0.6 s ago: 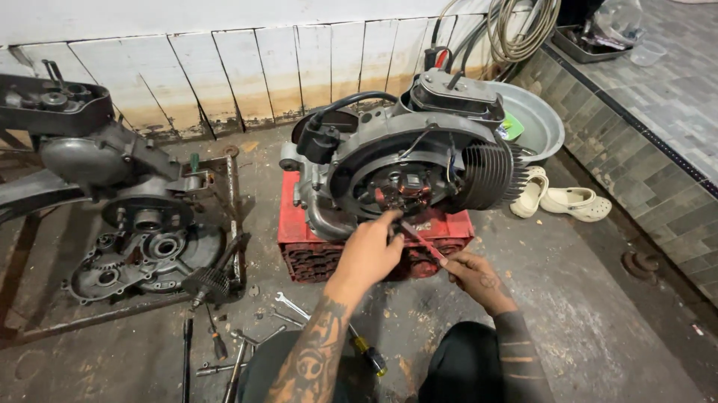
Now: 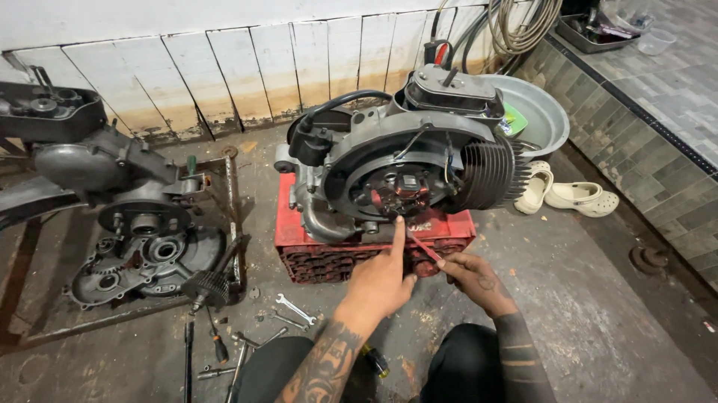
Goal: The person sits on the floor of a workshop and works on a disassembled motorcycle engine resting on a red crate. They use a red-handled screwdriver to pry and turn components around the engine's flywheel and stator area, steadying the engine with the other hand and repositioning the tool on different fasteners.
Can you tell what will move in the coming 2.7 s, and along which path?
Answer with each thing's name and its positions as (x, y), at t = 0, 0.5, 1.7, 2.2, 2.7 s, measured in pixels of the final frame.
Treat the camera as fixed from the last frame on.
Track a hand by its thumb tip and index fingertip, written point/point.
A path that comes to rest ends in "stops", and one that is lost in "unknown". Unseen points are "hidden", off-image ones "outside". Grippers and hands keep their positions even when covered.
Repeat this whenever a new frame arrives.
left hand: (411, 280)/(396, 222) (413, 269)/(392, 210) (409, 255)/(388, 204) (401, 251)/(390, 203) (402, 246)/(387, 203)

